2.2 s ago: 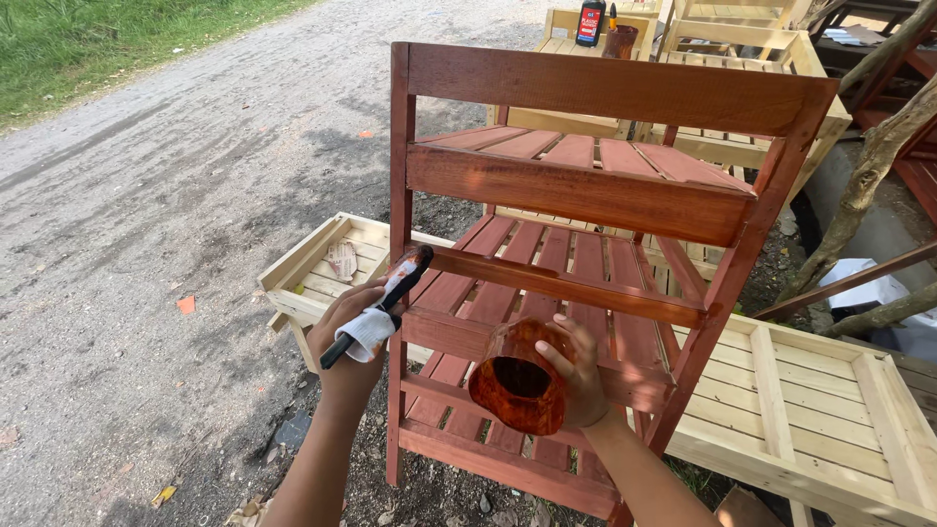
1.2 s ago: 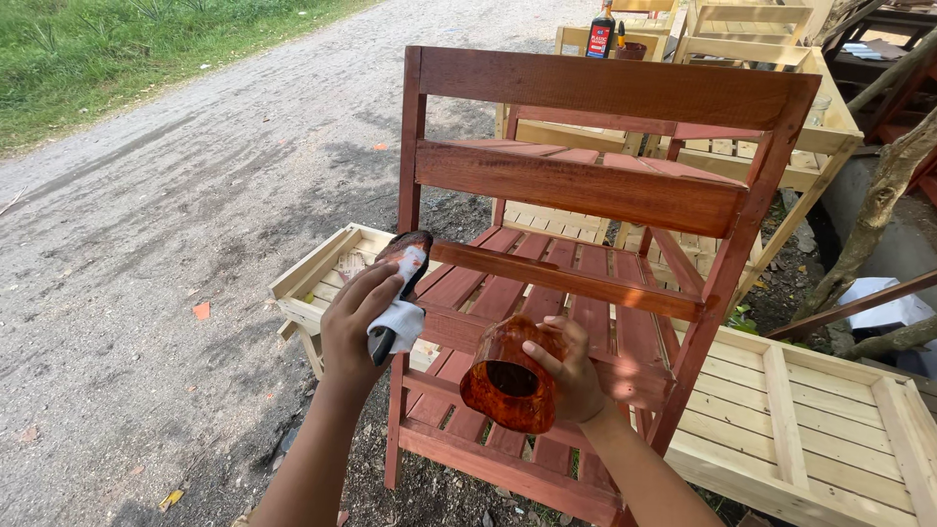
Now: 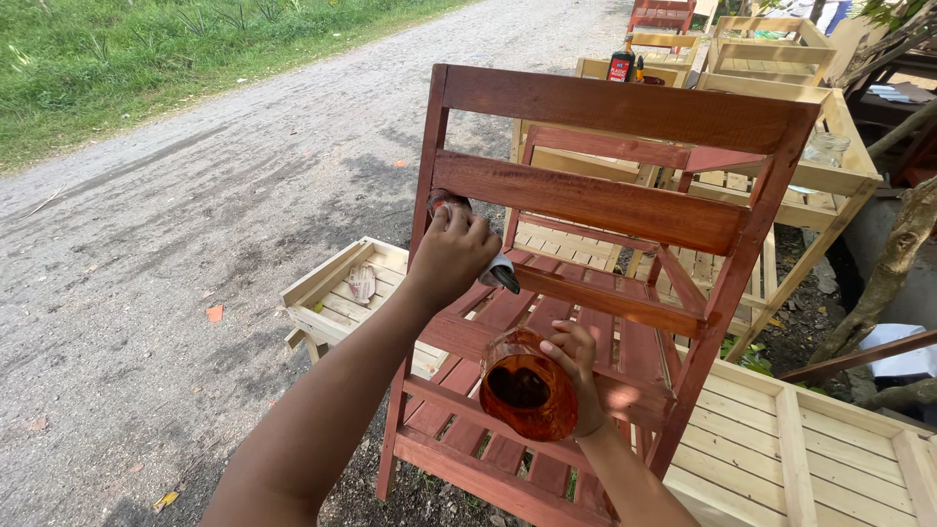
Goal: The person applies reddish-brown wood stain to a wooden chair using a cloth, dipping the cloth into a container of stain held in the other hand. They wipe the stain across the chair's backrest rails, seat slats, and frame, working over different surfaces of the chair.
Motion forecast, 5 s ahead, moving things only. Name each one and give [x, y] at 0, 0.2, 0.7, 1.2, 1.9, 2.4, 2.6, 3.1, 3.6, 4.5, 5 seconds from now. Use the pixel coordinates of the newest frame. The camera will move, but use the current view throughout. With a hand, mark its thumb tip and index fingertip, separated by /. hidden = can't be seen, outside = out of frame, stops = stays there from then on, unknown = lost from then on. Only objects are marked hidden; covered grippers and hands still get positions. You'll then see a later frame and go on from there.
black-handled brush wrapped in a stained white cloth: [471, 240] [471, 230] [473, 231] [468, 235] [461, 223] [460, 202] [444, 197] [570, 243] [429, 225] [657, 273] [745, 299]
cut plastic bottle container of reddish-brown stain: [529, 385] [528, 385] [533, 363] [529, 371] [518, 384] [520, 395] [525, 398] [526, 397] [537, 395] [568, 420] [576, 423]
left hand: [479, 248]/[476, 238] [480, 243]/[473, 232] [484, 236]/[480, 223] [481, 243]/[474, 229] [449, 225]/[447, 217] [444, 221]/[445, 212] [436, 220]/[434, 212] [574, 265]/[561, 242] [443, 243]/[436, 214] [654, 299]/[660, 269] [738, 327]/[748, 297]
right hand: [522, 382]/[543, 345] [517, 382]/[542, 346] [512, 377]/[551, 326] [508, 386]/[548, 334] [506, 390]/[539, 344] [514, 389]/[538, 353] [518, 394]/[544, 356] [521, 393]/[545, 357] [531, 389]/[559, 352] [562, 408]/[587, 377] [578, 405]/[596, 379]

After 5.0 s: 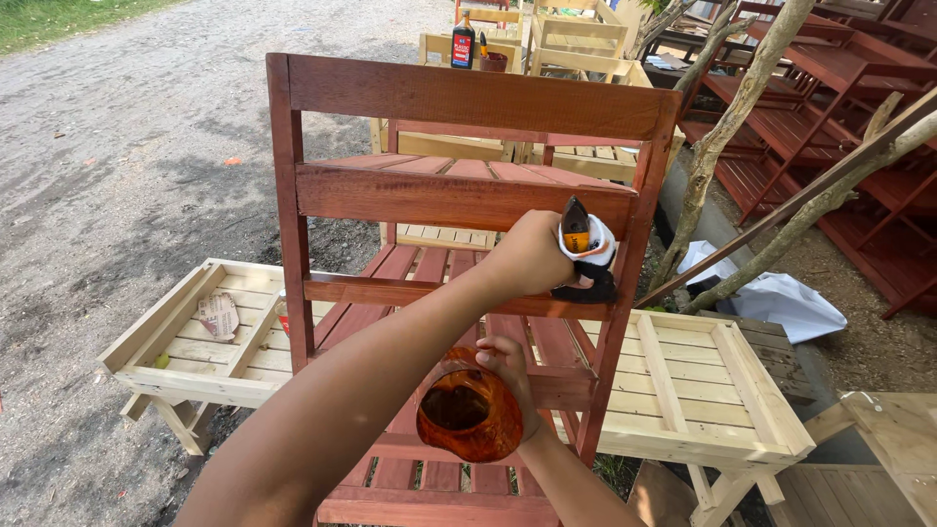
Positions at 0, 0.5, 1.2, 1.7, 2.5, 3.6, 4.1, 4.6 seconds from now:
black-handled brush wrapped in a stained white cloth: [586, 256] [579, 267] [578, 291] [572, 285] [595, 301] [603, 281] [552, 263] [362, 239]
cut plastic bottle container of reddish-brown stain: [468, 405] [486, 392] [470, 402] [468, 400] [468, 406] [462, 410] [459, 394] [445, 383]
left hand: [585, 282]/[588, 254] [578, 280]/[590, 264] [560, 301]/[583, 291] [560, 310]/[576, 283] [587, 307]/[609, 295] [586, 285]/[622, 271] [542, 287]/[544, 267] [363, 267]/[366, 243]
right hand: [467, 387]/[479, 359] [483, 369]/[494, 344] [477, 368]/[487, 344] [482, 370]/[485, 352] [483, 365]/[483, 355] [462, 391]/[473, 362] [455, 375]/[470, 343] [418, 418]/[459, 339]

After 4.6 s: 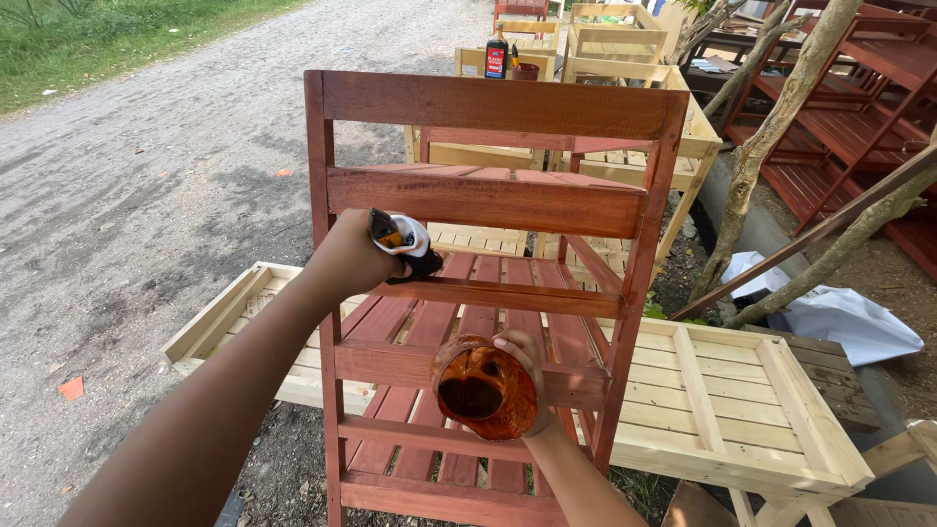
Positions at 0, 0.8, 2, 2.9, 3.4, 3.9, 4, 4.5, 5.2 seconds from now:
black-handled brush wrapped in a stained white cloth: [406, 244] [364, 314] [318, 321] [409, 350] [442, 351] [392, 327] [363, 310] [437, 264] [327, 246]
cut plastic bottle container of reddish-brown stain: [485, 386] [463, 302] [439, 349] [549, 350] [541, 332] [568, 333] [584, 335] [610, 334] [590, 338]
left hand: [406, 271]/[409, 248] [366, 326]/[368, 317] [335, 325]/[320, 312] [424, 355]/[411, 351] [457, 353]/[443, 348] [409, 327]/[395, 318] [379, 304]/[366, 299] [455, 265]/[436, 259] [342, 241]/[324, 233]
right hand: [458, 420]/[498, 343] [445, 339]/[469, 272] [416, 382]/[465, 322] [535, 388]/[579, 342] [558, 359]/[578, 335] [537, 364]/[594, 331] [560, 366]/[608, 331] [582, 366]/[640, 333] [563, 380]/[619, 333]

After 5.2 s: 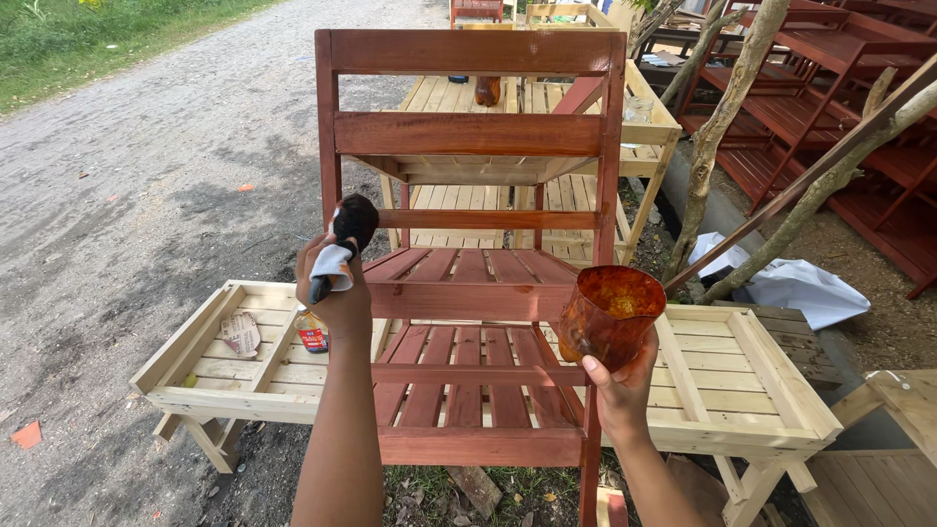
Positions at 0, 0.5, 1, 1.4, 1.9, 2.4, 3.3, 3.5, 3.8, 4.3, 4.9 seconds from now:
black-handled brush wrapped in a stained white cloth: [340, 249] [476, 248] [606, 253] [430, 252] [526, 230] [579, 152] [391, 131] [513, 133] [634, 130] [395, 134] [318, 89]
cut plastic bottle container of reddish-brown stain: [609, 318] [679, 337] [739, 354] [723, 342] [723, 340] [717, 322] [687, 313] [713, 321] [726, 334] [688, 319] [650, 303]
left hand: [354, 242]/[335, 236] [512, 262]/[486, 242] [617, 265]/[606, 242] [445, 249]/[429, 242] [546, 227]/[530, 216] [590, 162]/[579, 145] [420, 131]/[398, 127] [543, 152]/[525, 141] [658, 149]/[646, 134] [410, 134]/[393, 133] [334, 94]/[320, 87]
right hand: [589, 360]/[635, 310] [656, 378]/[706, 328] [721, 398]/[772, 349] [716, 389]/[750, 336] [748, 385]/[717, 323] [745, 371]/[716, 304] [720, 361]/[686, 300] [744, 374]/[718, 308] [757, 385]/[735, 317] [721, 366]/[681, 307] [680, 343]/[645, 294]

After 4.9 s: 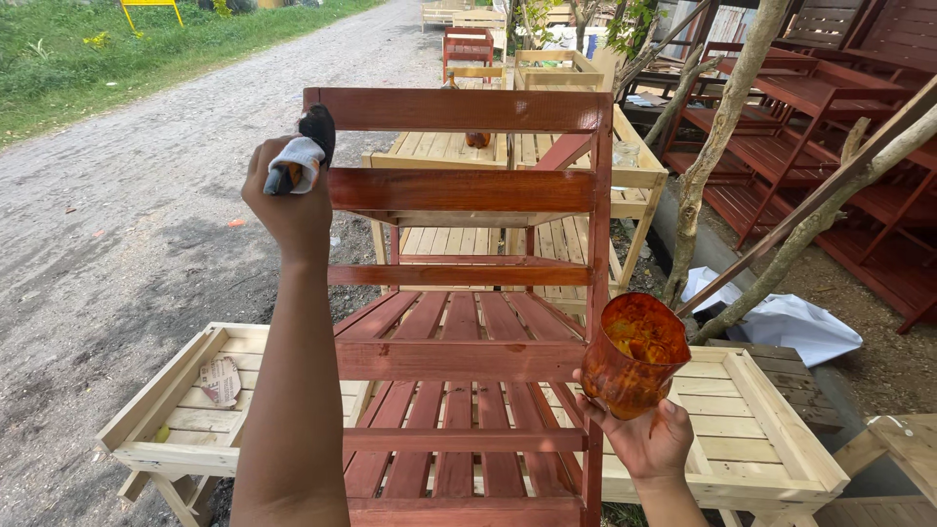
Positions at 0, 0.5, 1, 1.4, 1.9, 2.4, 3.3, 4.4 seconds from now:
black-handled brush wrapped in a stained white cloth: [302, 151] [500, 99] [623, 93] [641, 211] [752, 416] [755, 450] [633, 421] [525, 334]
cut plastic bottle container of reddish-brown stain: [634, 356] [683, 366] [720, 390] [724, 386] [692, 446] [696, 435] [653, 446] [641, 463]
left hand: [318, 155]/[304, 149] [520, 102]/[505, 96] [648, 103]/[628, 77] [670, 232]/[658, 205] [729, 423]/[742, 407] [745, 477]/[747, 448] [663, 439]/[642, 416] [526, 326]/[525, 323]
right hand: [665, 400]/[629, 345] [713, 414]/[683, 353] [757, 442]/[720, 376] [770, 439]/[714, 372] [730, 476]/[680, 414] [727, 491]/[693, 434] [696, 494]/[644, 432] [677, 510]/[629, 444]

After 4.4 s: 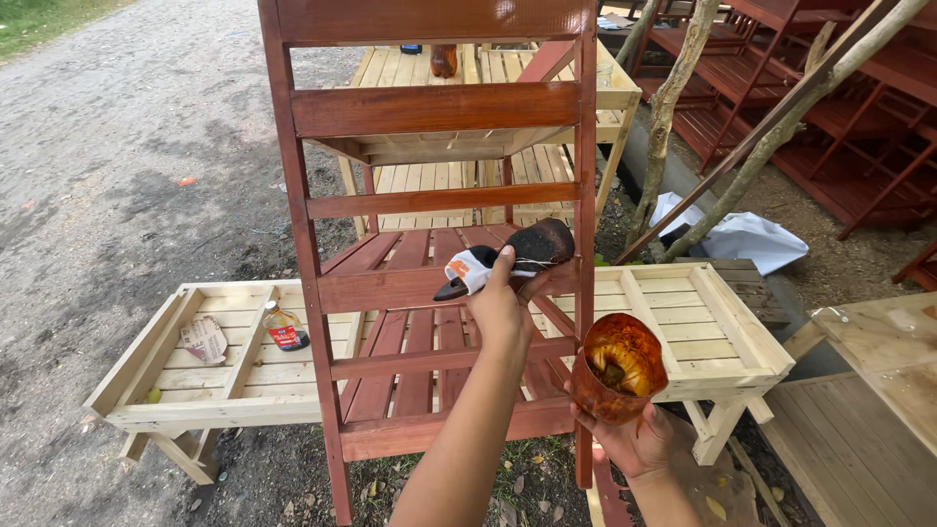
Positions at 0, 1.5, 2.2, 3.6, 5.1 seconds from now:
black-handled brush wrapped in a stained white cloth: [505, 261] [540, 235] [529, 200] [537, 140] [533, 229]
left hand: [505, 251]/[504, 250] [551, 222]/[542, 219] [545, 188]/[539, 190] [550, 128]/[541, 133] [541, 219]/[532, 225]

